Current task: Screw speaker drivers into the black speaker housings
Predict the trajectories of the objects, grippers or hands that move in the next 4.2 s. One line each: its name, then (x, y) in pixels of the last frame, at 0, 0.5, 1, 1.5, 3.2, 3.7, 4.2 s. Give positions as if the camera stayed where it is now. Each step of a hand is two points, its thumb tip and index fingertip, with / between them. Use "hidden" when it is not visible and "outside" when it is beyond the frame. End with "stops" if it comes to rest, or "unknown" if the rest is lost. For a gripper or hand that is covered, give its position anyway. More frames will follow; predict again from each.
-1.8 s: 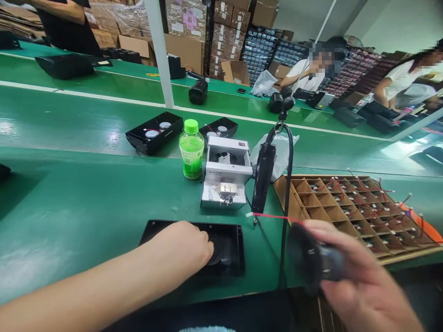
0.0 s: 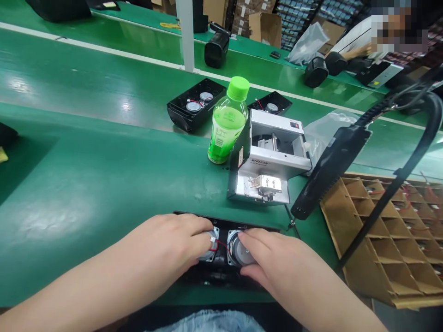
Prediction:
black electric screwdriver: (331, 170) (331, 170) (357, 180) (424, 204) hidden outside (438, 241)
black speaker housing: (220, 258) (220, 258) (220, 258) (220, 258) (215, 250) (213, 258) (214, 255)
right hand: (247, 271)/(238, 244) (310, 215)/(332, 185) (379, 177)/(335, 180) outside/(375, 180) unknown

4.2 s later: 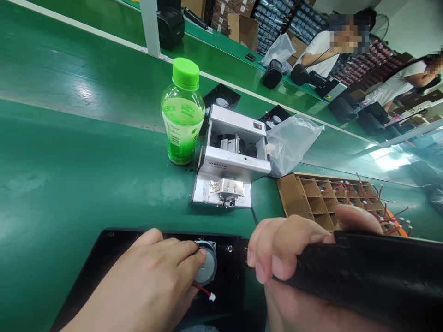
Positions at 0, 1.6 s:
black speaker housing: (163, 281) (169, 272)
left hand: (194, 266)/(204, 269) (198, 277)/(201, 271)

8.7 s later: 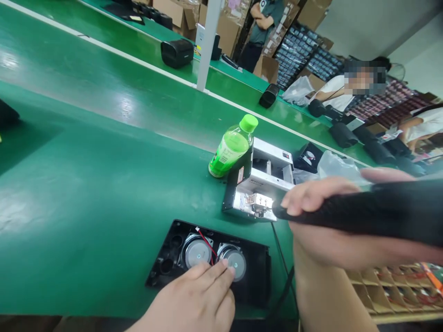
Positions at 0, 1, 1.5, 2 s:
black electric screwdriver: (370, 210) (376, 179) (335, 249) (296, 316)
black speaker housing: (211, 263) (214, 271) stops
left hand: (228, 295)/(231, 293) (200, 262)/(208, 264) (207, 270)/(203, 273) (212, 268)/(203, 278)
right hand: outside/(359, 174) (439, 205)/(332, 145) unknown

